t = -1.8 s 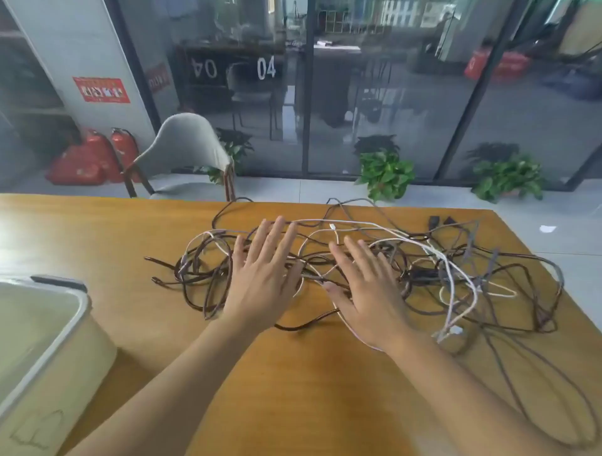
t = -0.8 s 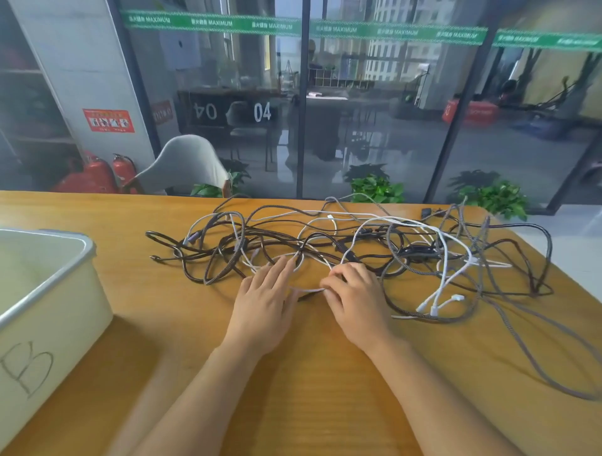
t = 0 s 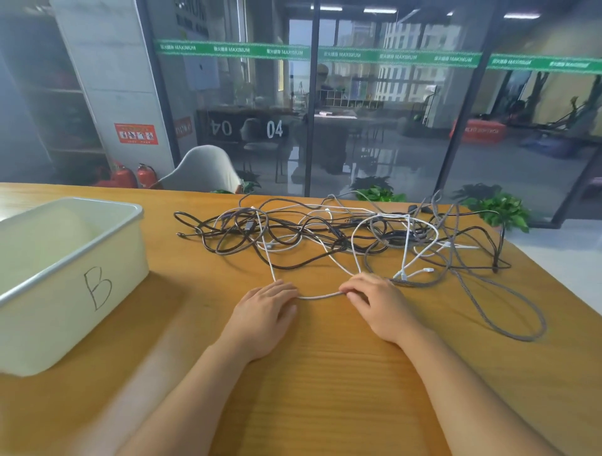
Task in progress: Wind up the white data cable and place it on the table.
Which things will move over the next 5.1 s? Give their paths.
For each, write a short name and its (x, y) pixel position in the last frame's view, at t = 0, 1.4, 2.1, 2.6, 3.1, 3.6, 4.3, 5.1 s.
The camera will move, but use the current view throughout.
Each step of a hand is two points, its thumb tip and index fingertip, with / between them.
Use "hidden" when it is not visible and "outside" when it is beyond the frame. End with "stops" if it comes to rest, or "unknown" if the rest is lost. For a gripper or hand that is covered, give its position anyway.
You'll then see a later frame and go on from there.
white data cable with slim plugs: (318, 297) (308, 278) (297, 285) (246, 299) (235, 308) (241, 307) (241, 304) (274, 333)
left hand: (294, 303)/(300, 286) (319, 305)/(326, 278) (284, 283)/(285, 284) (317, 297)/(319, 290) (304, 297)/(307, 297) (307, 255)/(317, 262) (312, 254)/(322, 260) (312, 243)/(340, 253)
right hand: (349, 290)/(337, 289) (323, 296)/(327, 301) (348, 282)/(347, 288) (329, 295)/(324, 296) (347, 285)/(342, 286) (335, 273)/(327, 272) (313, 293)/(316, 284) (310, 285)/(310, 304)

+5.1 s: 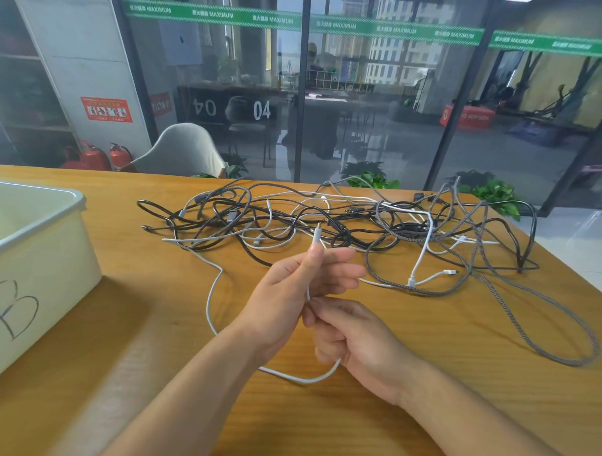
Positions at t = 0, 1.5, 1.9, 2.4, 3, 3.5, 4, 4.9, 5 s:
white data cable with slim plugs: (263, 369) (314, 286) (327, 284) (314, 289) (337, 314) (337, 289) (302, 292) (345, 307) (346, 300)
left hand: (315, 244)/(350, 256) (346, 288)/(368, 315) (325, 267)/(358, 294) (314, 247)/(353, 265) (352, 294)/(372, 336) (335, 276)/(359, 305) (299, 245)/(335, 251) (353, 292)/(376, 324) (350, 289)/(372, 317)
right hand: (312, 300)/(311, 326) (357, 264)/(361, 289) (346, 286)/(335, 307) (312, 319)/(313, 355) (364, 275)/(382, 296) (357, 270)/(351, 297) (302, 344)/(296, 370) (366, 269)/(383, 287) (363, 267)/(376, 292)

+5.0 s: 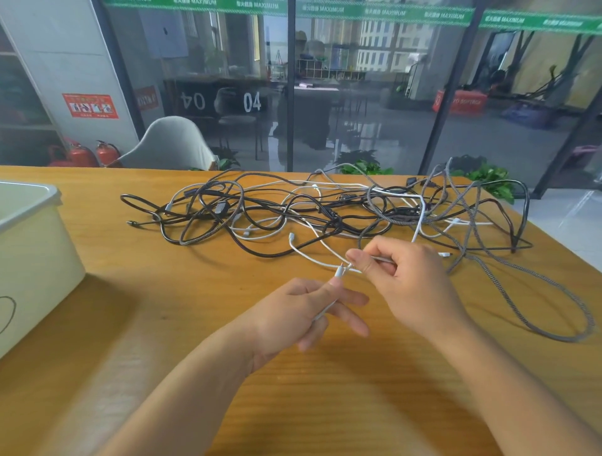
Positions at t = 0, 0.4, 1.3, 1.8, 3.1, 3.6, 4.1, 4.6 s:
white data cable with slim plugs: (336, 287) (317, 264) (313, 268) (320, 281) (291, 252) (304, 265) (305, 275) (308, 281)
left hand: (339, 275)/(363, 303) (312, 250)/(344, 271) (319, 247)/(357, 271) (328, 266)/(359, 304) (282, 224)/(323, 235) (290, 231)/(311, 265) (296, 240)/(305, 281) (295, 238)/(312, 289)
right hand: (352, 252)/(366, 277) (335, 264)/(323, 291) (305, 322)/(323, 351) (341, 291)/(350, 301) (306, 302)/(304, 332) (329, 271)/(316, 261) (320, 271)/(304, 272) (316, 276)/(303, 278)

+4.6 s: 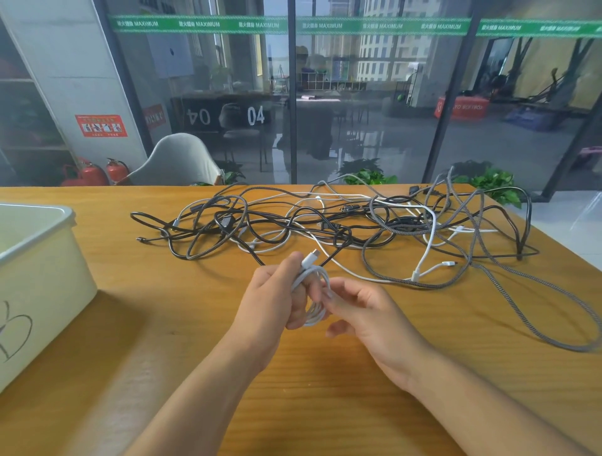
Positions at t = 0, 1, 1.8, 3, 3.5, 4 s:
white data cable with slim plugs: (311, 294) (308, 288) (316, 289) (326, 279) (323, 274) (326, 286)
left hand: (298, 252)/(316, 302) (280, 243)/(310, 255) (291, 244)/(316, 251) (310, 250)/(330, 247) (297, 248)/(313, 264) (305, 254)/(309, 291)
right hand: (320, 289)/(307, 291) (324, 293)/(308, 288) (320, 293)/(309, 295) (333, 274)/(345, 265) (348, 262)/(361, 263) (346, 268)/(336, 256)

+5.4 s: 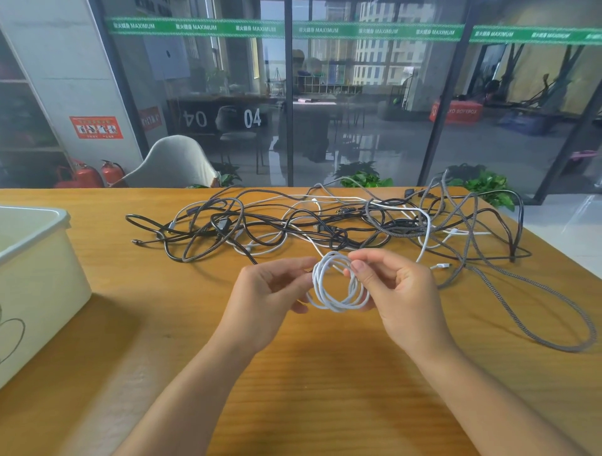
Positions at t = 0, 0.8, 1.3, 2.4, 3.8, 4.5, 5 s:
white data cable with slim plugs: (339, 282) (332, 292) (322, 293) (277, 296) (134, 282) stops
left hand: (309, 273)/(318, 262) (315, 295)/(319, 265) (309, 274)/(313, 264) (287, 326)/(268, 264) (143, 292)/(121, 262) (214, 306)/(192, 259) (315, 308)/(302, 261)
right hand: (359, 264)/(352, 258) (349, 271)/(341, 261) (339, 279)/(336, 267) (296, 312)/(296, 274) (153, 291)/(150, 268) (238, 307)/(229, 276) (349, 304)/(339, 279)

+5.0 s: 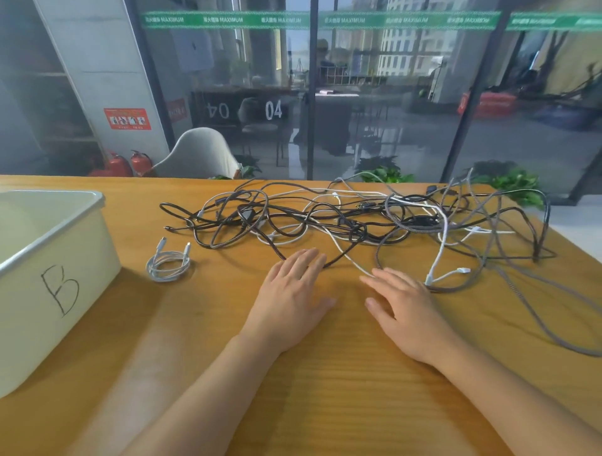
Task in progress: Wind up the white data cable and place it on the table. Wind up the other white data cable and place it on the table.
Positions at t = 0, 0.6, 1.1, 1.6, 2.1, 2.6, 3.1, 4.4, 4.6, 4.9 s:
white data cable with USB-A plug: (339, 245) (329, 255) (298, 257) (307, 257) (323, 276) (320, 259) (322, 274) (320, 275) (308, 284) (305, 293)
left hand: (335, 297)/(323, 252) (332, 300)/(358, 283) (312, 290)/(292, 304) (297, 285)/(302, 276) (316, 291)/(326, 285) (293, 244)/(309, 268) (285, 240)/(304, 269) (302, 245)/(329, 260) (300, 240)/(338, 259) (288, 232)/(324, 249)
right hand: (366, 295)/(358, 271) (381, 288)/(373, 275) (384, 290)/(376, 284) (332, 332)/(316, 313) (342, 287)/(335, 308) (305, 291)/(305, 313) (303, 316)/(308, 335) (305, 301)/(302, 321) (310, 291)/(309, 317) (313, 305)/(315, 331)

